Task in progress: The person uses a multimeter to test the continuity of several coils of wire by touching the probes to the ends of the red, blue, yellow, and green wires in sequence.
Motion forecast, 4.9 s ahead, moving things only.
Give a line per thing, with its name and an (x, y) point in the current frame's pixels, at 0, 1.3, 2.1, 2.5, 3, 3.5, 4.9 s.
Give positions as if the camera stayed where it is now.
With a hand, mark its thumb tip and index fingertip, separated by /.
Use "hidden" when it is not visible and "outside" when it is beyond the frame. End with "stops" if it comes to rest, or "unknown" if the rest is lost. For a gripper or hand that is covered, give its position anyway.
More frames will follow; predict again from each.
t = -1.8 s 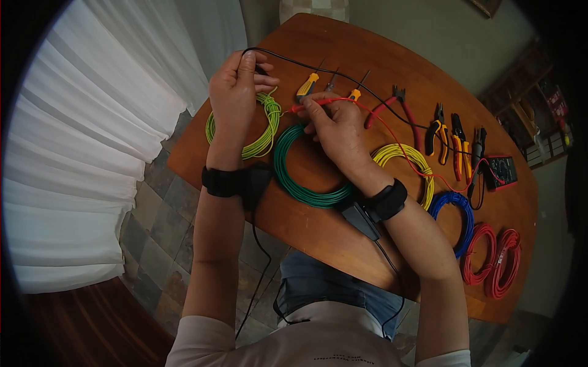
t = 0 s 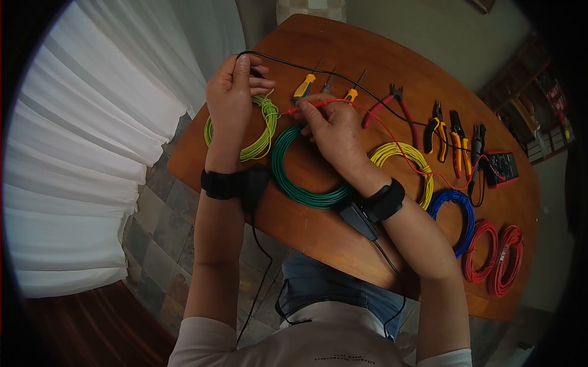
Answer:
black multimeter probe: (256, 73) (256, 73) (257, 73) (249, 68) (280, 82) (285, 86) (274, 77)
red multimeter probe: (311, 106) (311, 106) (311, 106) (321, 99) (362, 106) (366, 114) (380, 110)
left hand: (245, 56)/(260, 62) (244, 57)/(260, 62) (246, 57)/(261, 63) (237, 54)/(253, 58) (269, 62)/(286, 71) (276, 66)/(290, 77) (258, 56)/(276, 65)
right hand: (304, 105)/(299, 105) (304, 106)/(299, 104) (303, 106)/(299, 105) (314, 98)/(309, 97) (358, 101)/(351, 108) (364, 109)/(356, 112) (379, 105)/(370, 105)

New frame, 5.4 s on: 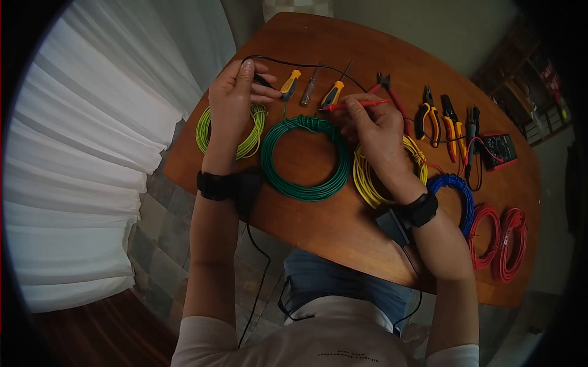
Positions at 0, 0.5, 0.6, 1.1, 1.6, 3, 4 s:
black multimeter probe: (263, 82) (265, 83) (262, 81) (252, 73) (367, 125) stops
red multimeter probe: (352, 105) (351, 106) (351, 106) (394, 85) (447, 155) (448, 159) (451, 159)
right hand: (350, 100)/(344, 102) (348, 101)/(341, 104) (348, 102)/(341, 105) (393, 79)/(384, 79) (455, 149)/(444, 149) (449, 154)/(441, 156) (453, 153)/(444, 154)

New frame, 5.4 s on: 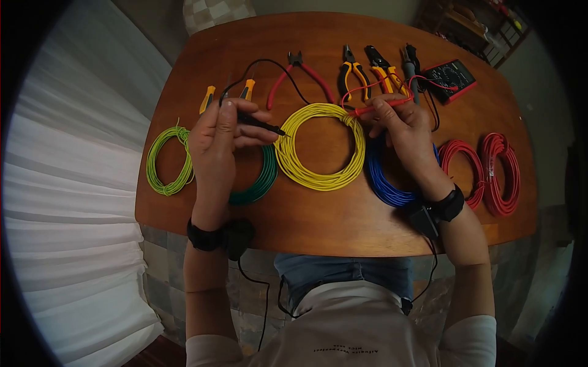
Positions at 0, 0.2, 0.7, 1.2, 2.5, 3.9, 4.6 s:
black multimeter probe: (254, 121) (259, 117) (374, 107) (381, 112) (382, 115) (383, 114) (392, 114)
red multimeter probe: (379, 106) (419, 87) (439, 124) (441, 126) (437, 126) (438, 127) (496, 119)
left hand: (223, 101)/(251, 107) (223, 99)/(257, 102) (364, 86)/(376, 99) (368, 91)/(381, 102) (371, 95)/(383, 106) (370, 97)/(383, 105) (372, 94)/(387, 102)
right hand: (378, 100)/(370, 103) (424, 79)/(410, 80) (444, 115)/(432, 121) (445, 117)/(433, 125) (438, 120)/(428, 122) (439, 120)/(430, 124) (504, 112)/(490, 111)

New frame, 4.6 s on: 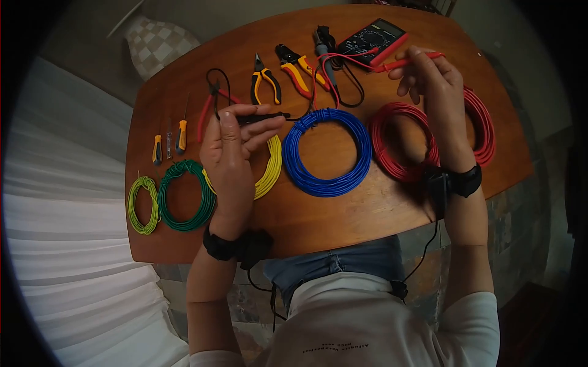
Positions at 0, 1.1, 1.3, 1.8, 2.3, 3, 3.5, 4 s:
black multimeter probe: (257, 117) (380, 137) (381, 136) (384, 137) (384, 137) (377, 129) (382, 135) hidden
red multimeter probe: (408, 61) (477, 136) (479, 137) (484, 138) stops
left hand: (224, 113)/(253, 108) (365, 121)/(379, 129) (365, 122)/(379, 128) (363, 120)/(377, 128) (366, 121)/(380, 128) (354, 113)/(371, 119) (361, 119)/(376, 127) unknown
right hand: (414, 49)/(399, 56) (483, 128)/(474, 130) (484, 129)/(475, 132) (489, 130)/(479, 133) stops

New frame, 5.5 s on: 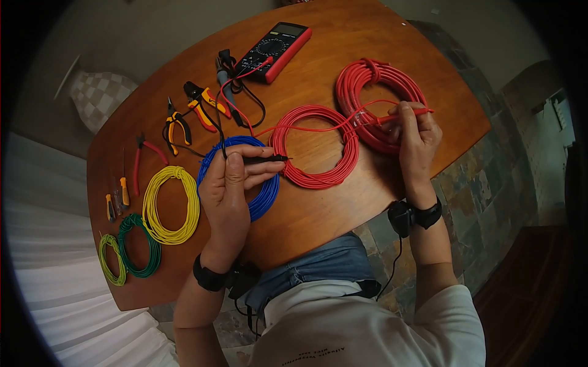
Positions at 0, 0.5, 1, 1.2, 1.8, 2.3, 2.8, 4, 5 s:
black multimeter probe: (262, 160) (261, 159) (260, 158) (259, 158) (333, 139) (373, 112) (374, 116) (375, 118) (379, 118)
red multimeter probe: (403, 115) (403, 116) (404, 115) (404, 115) (429, 63) (422, 61) stops
right hand: (405, 104)/(395, 111) (405, 104)/(395, 111) (404, 105)/(395, 111) (410, 104)/(399, 108) (444, 59)/(427, 59) (430, 54)/(418, 57) stops

